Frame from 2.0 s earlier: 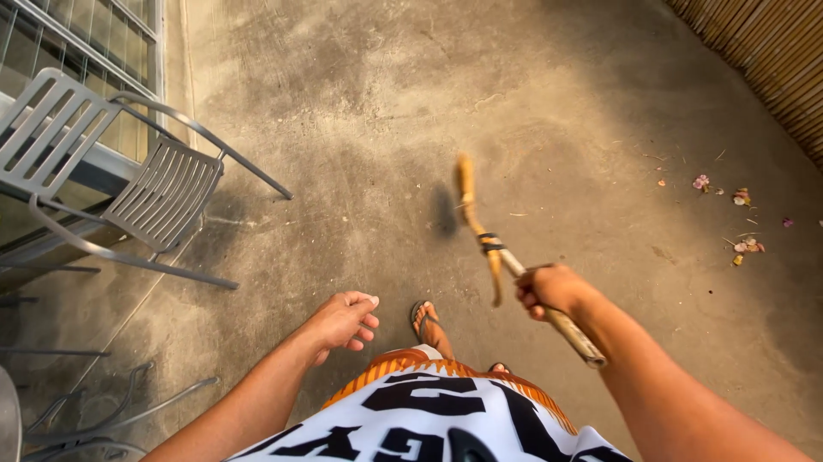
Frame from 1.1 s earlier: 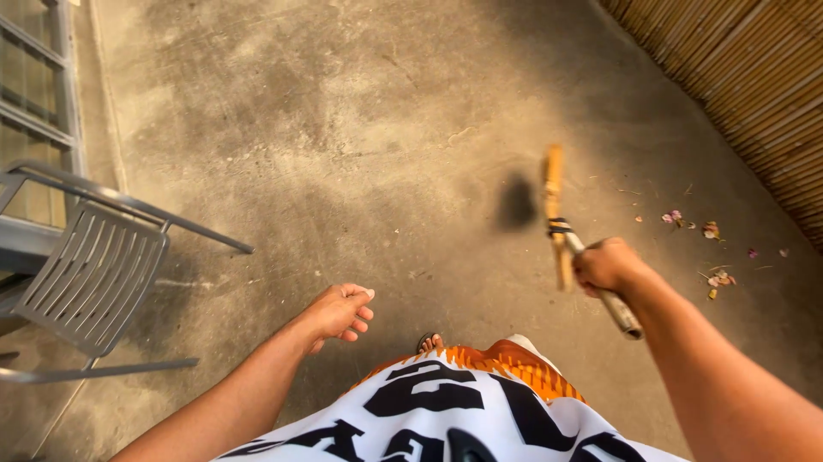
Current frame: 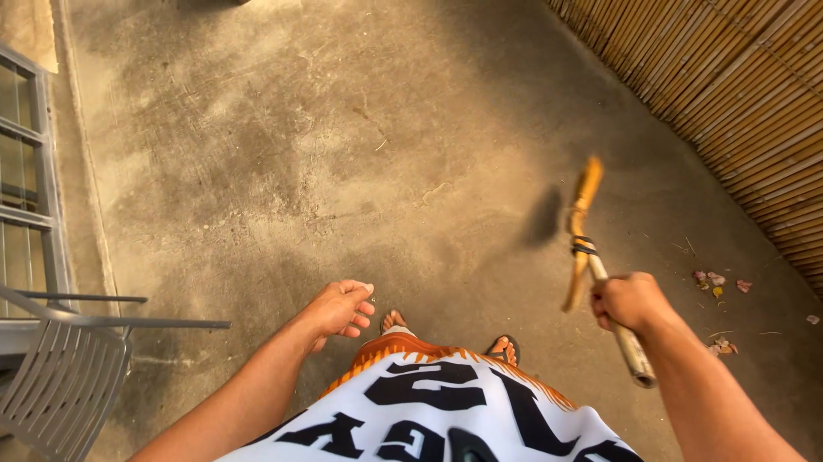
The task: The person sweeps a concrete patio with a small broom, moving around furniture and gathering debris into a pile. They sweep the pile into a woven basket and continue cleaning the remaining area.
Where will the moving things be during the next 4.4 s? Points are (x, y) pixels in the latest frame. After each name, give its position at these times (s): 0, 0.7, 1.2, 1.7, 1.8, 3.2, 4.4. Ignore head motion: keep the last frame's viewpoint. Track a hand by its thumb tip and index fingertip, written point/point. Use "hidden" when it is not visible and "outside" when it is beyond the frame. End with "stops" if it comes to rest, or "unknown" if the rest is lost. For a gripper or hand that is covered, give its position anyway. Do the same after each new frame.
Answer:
small straw broom with wooden handle: (583, 245) (347, 101) (559, 141) (576, 66) (607, 83) (654, 294) hidden
left hand: (369, 288)/(371, 295) (249, 149)/(254, 162) (323, 111)/(328, 124) (426, 68)/(421, 84) (441, 60)/(436, 76) outside outside
right hand: (594, 288)/(587, 297) (371, 110)/(364, 112) (561, 158)/(555, 165) (597, 85)/(593, 88) (630, 101)/(624, 105) (680, 349)/(673, 344) unknown

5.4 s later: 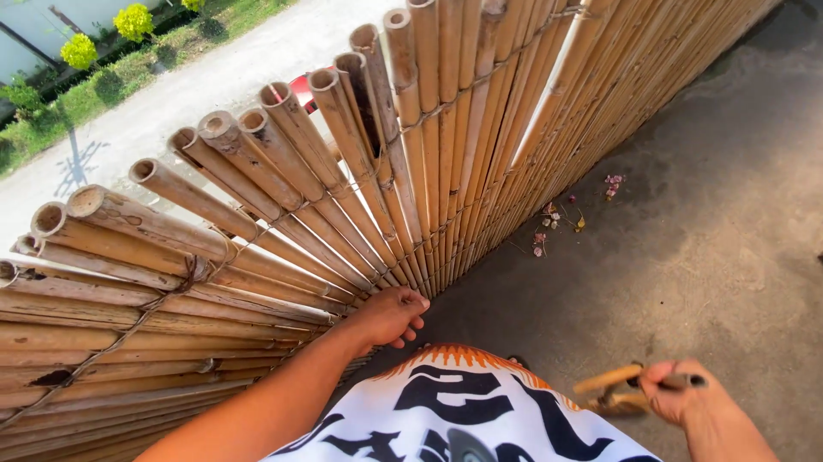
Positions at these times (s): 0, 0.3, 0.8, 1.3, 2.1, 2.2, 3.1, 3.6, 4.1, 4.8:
small straw broom with wooden handle: (635, 376) (627, 299) outside outside outside outside outside outside outside outside
left hand: (425, 303)/(425, 308) (456, 304)/(450, 313) (518, 286)/(507, 295) (773, 272)/(743, 278) outside outside outside outside outside outside
right hand: (664, 369)/(671, 368) (668, 346)/(666, 346) (775, 461)/(773, 459) outside outside outside outside outside outside outside

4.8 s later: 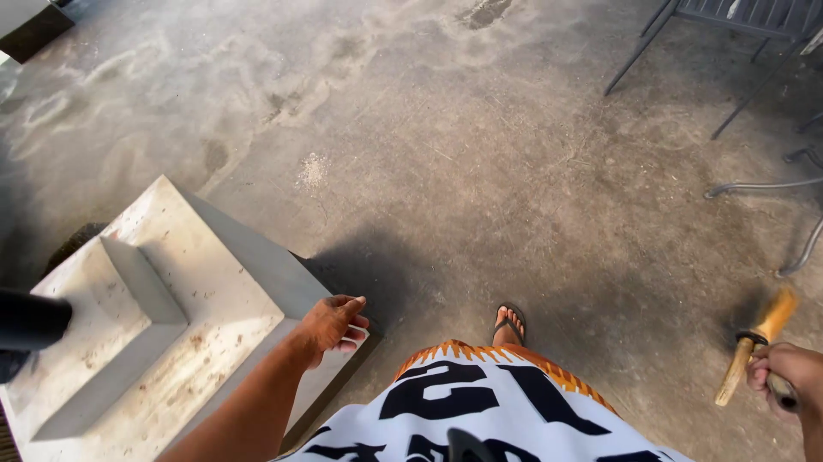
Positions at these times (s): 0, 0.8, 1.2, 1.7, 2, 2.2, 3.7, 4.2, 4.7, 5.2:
small straw broom with wooden handle: (751, 340) (466, 62) (481, 11) outside outside outside (174, 17) (51, 119) (20, 118) outside
coral-pink fallen flower: (181, 319) (181, 319) (181, 319) (181, 319) (181, 319) (181, 319) (181, 319) (181, 319) (181, 319) outside
left hand: (363, 297)/(366, 304) (340, 100)/(346, 118) (292, 42)/(298, 63) outside outside outside (85, 50)/(102, 63) (55, 95)/(75, 105) (30, 141)/(52, 147) outside/(17, 147)
right hand: (744, 357)/(739, 354) (513, 67)/(510, 74) (481, 20)/(477, 18) outside outside outside (170, 15)/(171, 16) (60, 106)/(61, 104) (26, 118)/(24, 117) outside

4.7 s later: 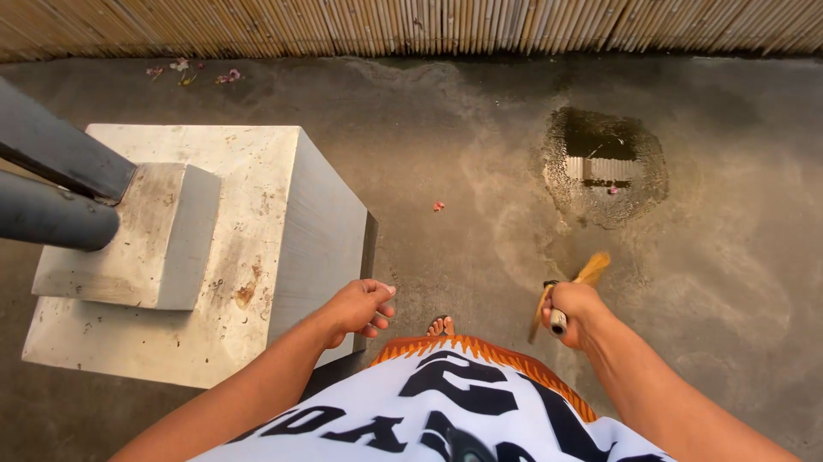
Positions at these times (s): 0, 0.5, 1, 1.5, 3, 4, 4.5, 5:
small straw broom with wooden handle: (553, 287) (474, 147) (615, 143) (610, 60) (652, 45) (582, 57) (571, 65) (578, 63)
coral-pink fallen flower: (438, 207) (373, 170) (510, 101) stops
left hand: (392, 289)/(394, 299) (417, 256)/(415, 267) (546, 175)/(536, 188) (542, 95)/(534, 111) (603, 86)/(590, 103) (550, 126)/(543, 143) (539, 143)/(532, 159) (543, 117)/(537, 135)
right hand: (550, 292)/(546, 294) (511, 169)/(508, 174) (649, 173)/(659, 184) (638, 92)/(644, 106) (680, 69)/(690, 79) (597, 74)/(599, 82) (583, 86)/(586, 93) (596, 85)/(600, 86)

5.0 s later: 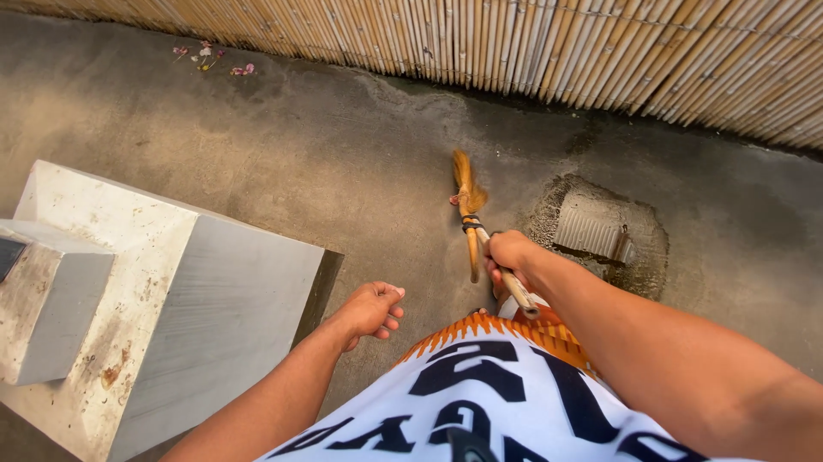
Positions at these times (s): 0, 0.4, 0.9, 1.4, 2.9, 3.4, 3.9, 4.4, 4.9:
small straw broom with wooden handle: (471, 223) (522, 219) (416, 155) (391, 121) (249, 38) (398, 28) (314, 4) outside outside
left hand: (399, 291)/(399, 299) (381, 321)/(384, 329) (354, 299)/(359, 307) (318, 229)/(325, 242) (130, 108)/(155, 123) (80, 17)/(104, 38) outside outside outside
right hand: (486, 253)/(486, 259) (526, 248)/(522, 252) (440, 183)/(437, 187) (392, 106)/(391, 102) outside (419, 2)/(412, 3) outside outside outside

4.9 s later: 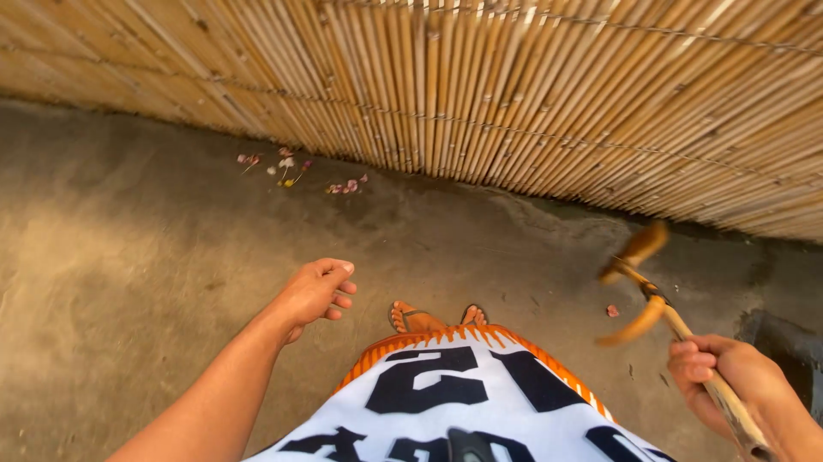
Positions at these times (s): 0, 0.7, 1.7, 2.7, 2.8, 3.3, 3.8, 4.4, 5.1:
small straw broom with wooden handle: (652, 294) (551, 311) (256, 199) (276, 199) (278, 197) (284, 207) (303, 211) (274, 198) (159, 157)
left hand: (347, 268)/(351, 273) (373, 271)/(375, 272) (154, 211)/(175, 217) (162, 199)/(183, 205) (165, 196)/(185, 203) (176, 202)/(195, 210) (167, 195)/(190, 202) (212, 204)/(232, 214) (142, 148)/(171, 154)
right hand: (692, 338)/(679, 341) (593, 346)/(591, 355) (285, 217)/(277, 223) (300, 218)/(291, 223) (296, 218)/(288, 225) (308, 235)/(304, 248) (342, 240)/(333, 247) (306, 207)/(298, 212) (254, 131)/(271, 150)

